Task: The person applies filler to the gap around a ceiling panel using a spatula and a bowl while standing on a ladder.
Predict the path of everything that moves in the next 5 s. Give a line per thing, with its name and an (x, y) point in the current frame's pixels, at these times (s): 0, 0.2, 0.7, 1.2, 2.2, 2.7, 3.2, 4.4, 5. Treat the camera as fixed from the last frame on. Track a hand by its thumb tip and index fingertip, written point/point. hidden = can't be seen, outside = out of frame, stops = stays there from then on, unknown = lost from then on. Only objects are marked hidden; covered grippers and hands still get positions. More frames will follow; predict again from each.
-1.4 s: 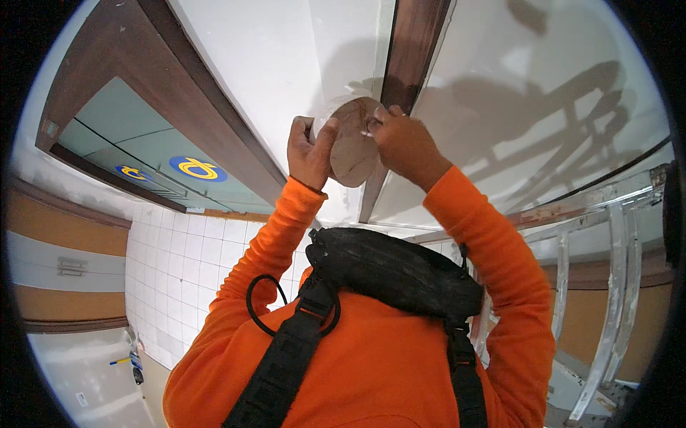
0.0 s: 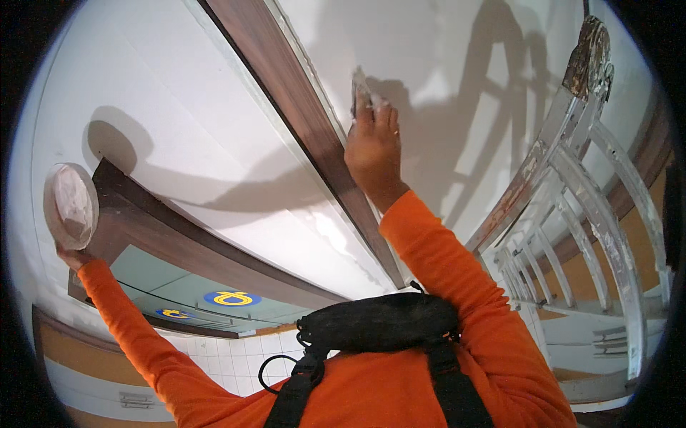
round plastic filler bowl: (71, 207) (81, 196) (87, 189) (96, 200) hidden hidden hidden (114, 168) (116, 176)
flat filler-smeared spatula: (364, 94) (334, 121) (376, 65) (377, 92) (364, 56) (394, 142) (397, 182) outside outside
left hand: (58, 239)/(62, 225) (65, 224)/(71, 211) (69, 222)/(73, 207) (79, 224)/(84, 210) unknown
right hand: (357, 127)/(366, 93) (329, 144)/(342, 110) (377, 99)/(362, 74) (369, 132)/(354, 110) (367, 78)/(346, 64) (386, 175)/(374, 161) (405, 195)/(393, 179) outside outside

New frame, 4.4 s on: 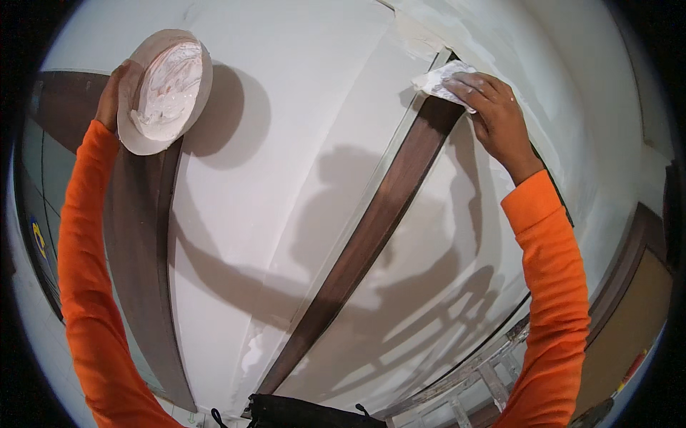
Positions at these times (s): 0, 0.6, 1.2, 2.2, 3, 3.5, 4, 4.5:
round plastic filler bowl: (165, 91) (158, 99) (194, 348) (150, 412) (195, 409) (184, 406) (169, 407) outside
flat filler-smeared spatula: (445, 83) (492, 171) outside outside hidden hidden hidden hidden
left hand: (120, 65)/(136, 65) (113, 67)/(127, 65) (152, 302)/(168, 305) (136, 400)/(129, 402) (188, 405)/(179, 402) (174, 396)/(170, 403) (160, 402)/(158, 408) (184, 421)/(186, 422)
right hand: (474, 108)/(450, 82) (506, 192)/(506, 182) outside outside unknown

